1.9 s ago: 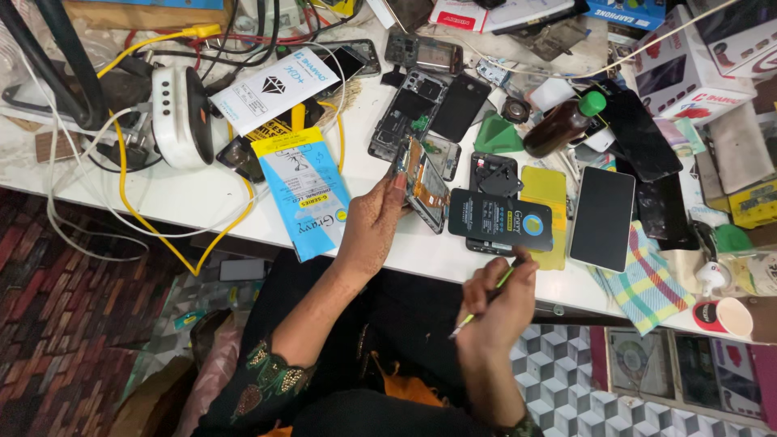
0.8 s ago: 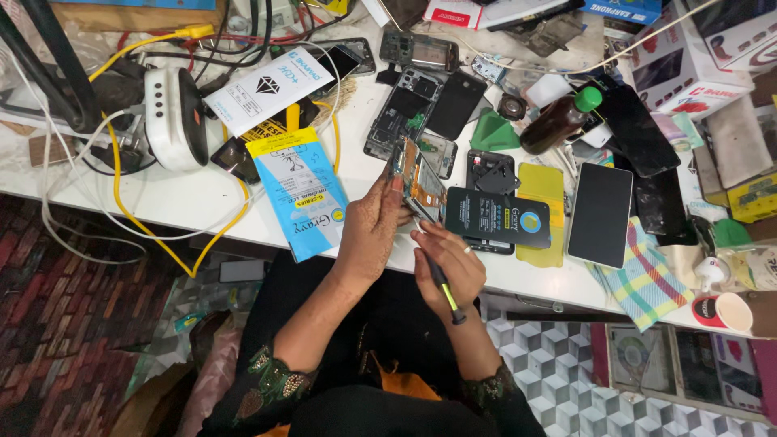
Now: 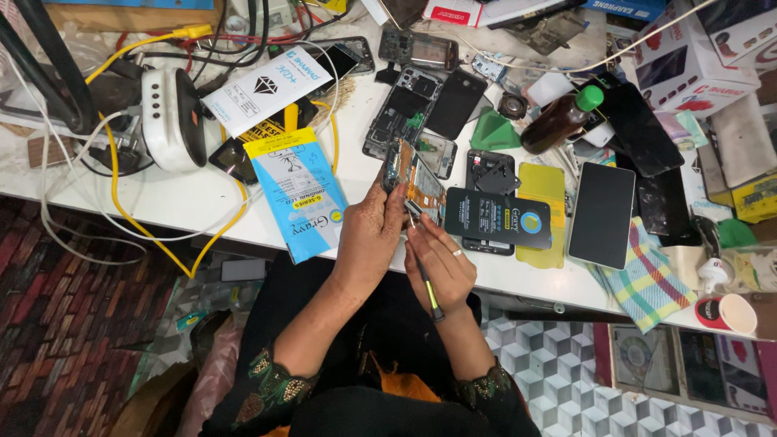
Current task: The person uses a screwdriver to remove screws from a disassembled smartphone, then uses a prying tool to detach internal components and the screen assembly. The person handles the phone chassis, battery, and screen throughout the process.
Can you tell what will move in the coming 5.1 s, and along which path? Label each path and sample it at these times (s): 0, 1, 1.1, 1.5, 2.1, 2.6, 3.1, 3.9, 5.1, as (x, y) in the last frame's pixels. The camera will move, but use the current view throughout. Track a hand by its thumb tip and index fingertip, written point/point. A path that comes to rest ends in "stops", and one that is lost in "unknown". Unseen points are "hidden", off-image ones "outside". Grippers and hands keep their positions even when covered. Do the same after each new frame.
left hand: (404, 190)/(405, 179) (402, 192)/(403, 182) (405, 192)/(406, 190) (403, 191)/(402, 186) (403, 194)/(404, 191) (402, 192)/(402, 189) (402, 193)/(402, 195) (402, 193)/(403, 189) (401, 195)/(403, 195)

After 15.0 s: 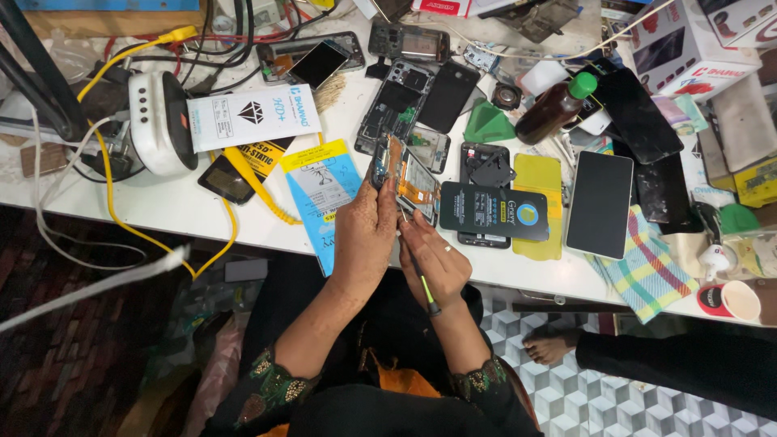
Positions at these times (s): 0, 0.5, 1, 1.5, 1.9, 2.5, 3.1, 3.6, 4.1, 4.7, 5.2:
left hand: (392, 187)/(394, 174) (393, 187)/(395, 175) (390, 188)/(395, 186) (392, 187)/(394, 178) (392, 187)/(394, 182) (392, 188)/(393, 182) (391, 187)/(393, 193) (391, 188)/(394, 189) (392, 188)/(392, 195) (391, 188)/(392, 193) (394, 187)/(393, 201)

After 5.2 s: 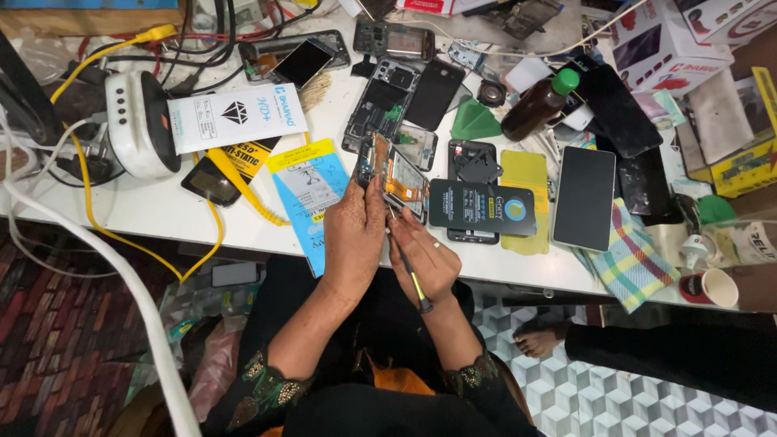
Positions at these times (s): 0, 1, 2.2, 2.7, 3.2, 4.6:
left hand: (380, 183)/(379, 197) (380, 181)/(375, 194) (376, 184)/(377, 176) (378, 182)/(377, 184) (379, 183)/(380, 188) (376, 183)/(376, 192)

